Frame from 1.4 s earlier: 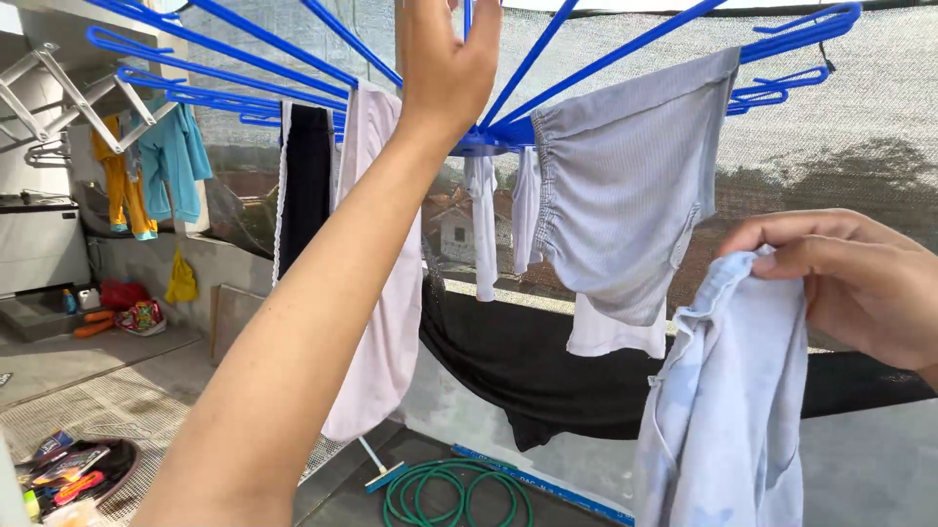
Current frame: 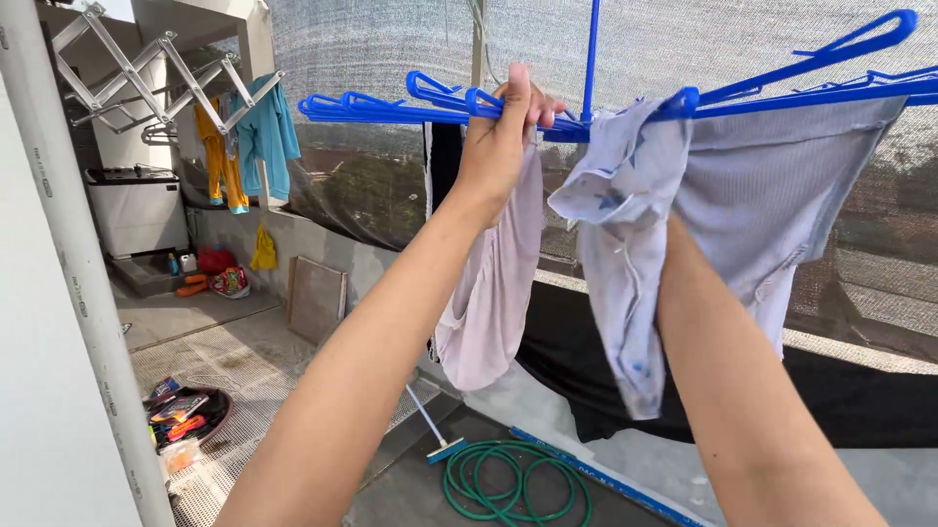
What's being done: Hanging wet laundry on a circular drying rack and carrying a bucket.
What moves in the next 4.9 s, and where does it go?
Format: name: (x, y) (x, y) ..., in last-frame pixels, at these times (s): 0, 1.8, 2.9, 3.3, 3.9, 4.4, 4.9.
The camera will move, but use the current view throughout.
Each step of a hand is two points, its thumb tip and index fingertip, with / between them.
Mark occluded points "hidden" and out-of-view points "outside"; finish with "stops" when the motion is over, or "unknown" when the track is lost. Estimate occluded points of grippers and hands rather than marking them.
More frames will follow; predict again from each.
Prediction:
left hand: (514, 67)/(529, 118) (649, 490)/(622, 434) outside outside stops
right hand: (622, 153)/(619, 166) outside outside outside outside outside outside

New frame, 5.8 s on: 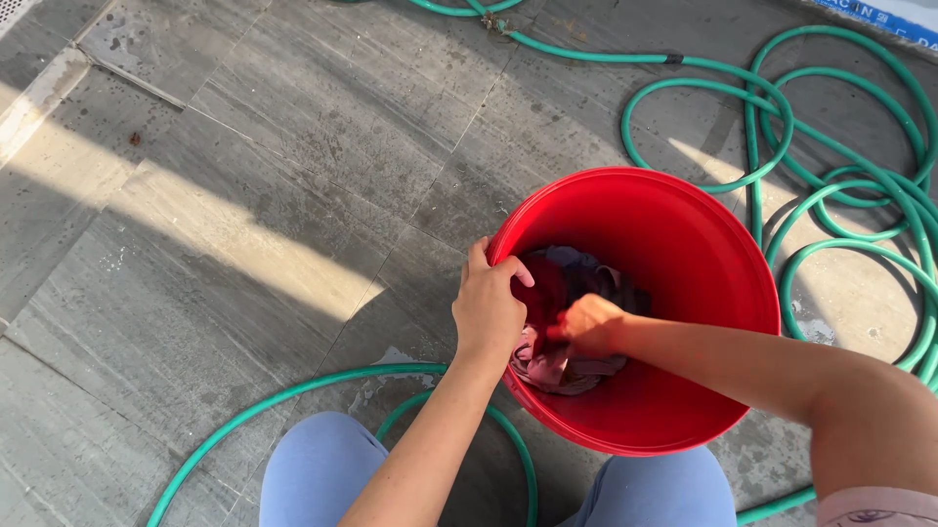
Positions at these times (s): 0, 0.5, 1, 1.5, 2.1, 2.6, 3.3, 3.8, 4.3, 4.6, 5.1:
red and white bucket: (633, 310) (635, 308) (632, 309) (635, 308) (640, 318) (684, 419) stops
maroon shorts: (542, 293) (542, 293) (542, 293) (555, 300) (783, 250) (831, 501) (559, 504) (644, 470) hidden hidden hidden
navy blue garment: (651, 314) (647, 298) (644, 281) (671, 299) (724, 335) (673, 435) (610, 360) (648, 343) (871, 480) hidden hidden
pale pink bra: (604, 354) (604, 354) (604, 354) (604, 354) (604, 354) (604, 354) (604, 354) (678, 382) hidden hidden hidden
left hand: (509, 299)/(523, 285) (507, 298)/(524, 284) (507, 298)/(523, 283) (508, 294)/(524, 281) (503, 296)/(517, 264) (594, 317)/(561, 241) (551, 333)/(512, 298) (557, 335)/(508, 271) (625, 365)/(536, 257) unknown
right hand: (575, 353)/(565, 341) (603, 347)/(588, 283) (600, 286)/(599, 233) (545, 334)/(540, 312) (689, 239)/(673, 214) (621, 303)/(631, 256) (623, 274)/(624, 271) (625, 290)/(635, 266) outside unknown

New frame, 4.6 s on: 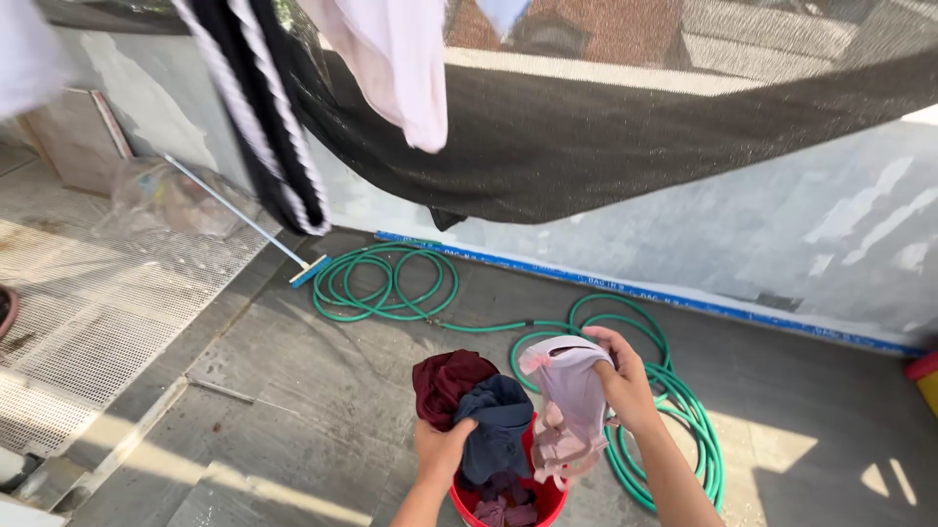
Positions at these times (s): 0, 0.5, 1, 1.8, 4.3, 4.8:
maroon shorts: (447, 384) (448, 435) outside outside hidden outside
navy blue garment: (495, 425) (421, 513) outside outside hidden outside
pale pink bra: (569, 395) (534, 435) outside outside hidden hidden
left hand: (474, 419)/(459, 397) (390, 445)/(410, 387) outside/(309, 463) outside/(159, 401) unknown
right hand: (595, 363)/(587, 333) (517, 343)/(508, 323) (385, 387)/(367, 375) outside/(97, 477) outside outside

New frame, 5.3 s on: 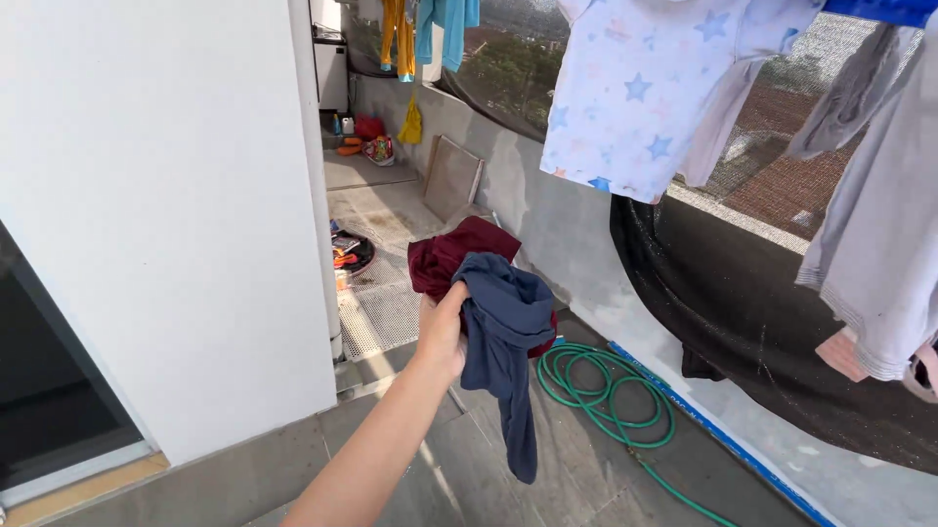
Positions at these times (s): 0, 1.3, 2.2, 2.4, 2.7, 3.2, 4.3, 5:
maroon shorts: (457, 252) (526, 459) (515, 360) (497, 346) (522, 333) (522, 364) (552, 426) (531, 417)
navy blue garment: (503, 322) (667, 344) (656, 292) (717, 348) (629, 502) (627, 474) (698, 445) (725, 485)
left hand: (470, 283)/(467, 272) (534, 370)/(553, 390) (485, 261)/(519, 272) (449, 261)/(489, 269) (480, 285)/(490, 279) (503, 339)/(474, 329) (560, 454)/(578, 443) (548, 434)/(557, 435)

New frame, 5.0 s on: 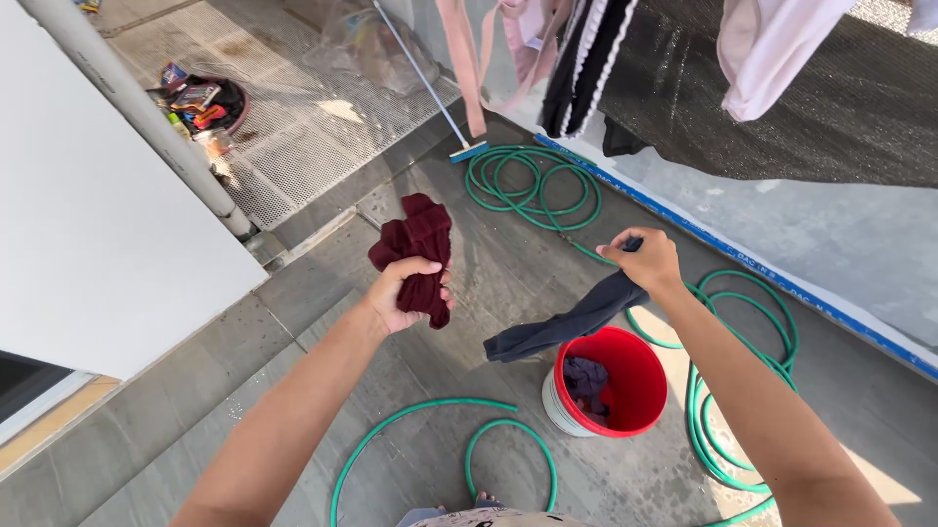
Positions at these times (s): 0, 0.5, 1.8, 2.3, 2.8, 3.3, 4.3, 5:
maroon shorts: (416, 256) (435, 279) (426, 204) (444, 210) (423, 167) (403, 203) (289, 206) (171, 225)
navy blue garment: (579, 315) (590, 346) (590, 346) (590, 346) (590, 346) (590, 346) hidden hidden
left hand: (436, 269)/(450, 264) (446, 275)/(458, 279) (437, 226)/(419, 204) (459, 214)/(456, 217) (453, 186)/(434, 189) (411, 207)/(384, 177) (218, 129)/(206, 113) (100, 165)/(130, 130)
right hand: (598, 254)/(612, 255) (590, 305)/(611, 266) (444, 223)/(426, 196) (449, 152)/(431, 149) (413, 147)/(425, 149) (411, 163)/(407, 165) (260, 150)/(279, 129) (172, 178)/(184, 160)

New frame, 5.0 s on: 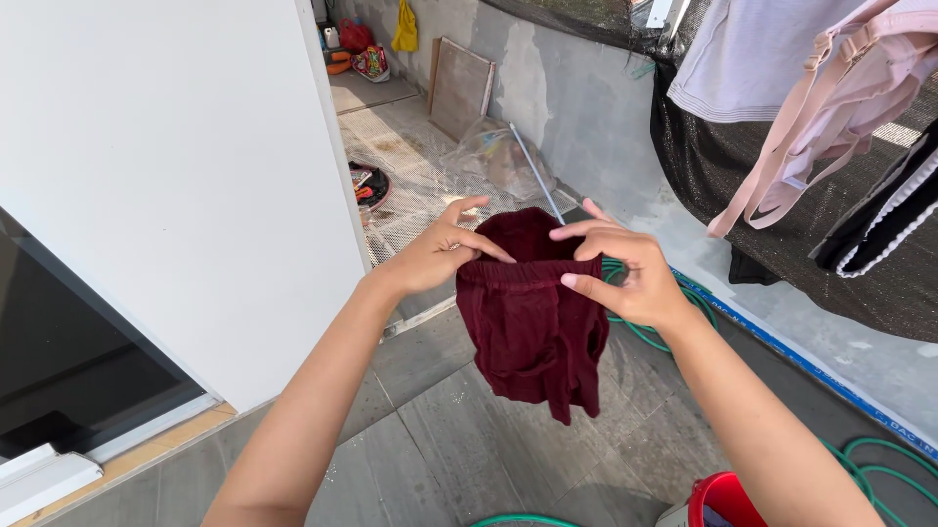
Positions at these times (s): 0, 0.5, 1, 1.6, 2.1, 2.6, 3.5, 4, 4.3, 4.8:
maroon shorts: (533, 315) (498, 368) (509, 276) (515, 314) (788, 291) outside outside outside outside outside
left hand: (476, 258)/(513, 238) (471, 298)/(478, 273) (453, 279)/(439, 261) (486, 263)/(479, 252) outside outside outside outside unknown
right hand: (563, 282)/(577, 271) (614, 333)/(609, 315) (553, 279)/(556, 266) (576, 274)/(576, 269) (781, 186)/(777, 188) outside outside outside unknown

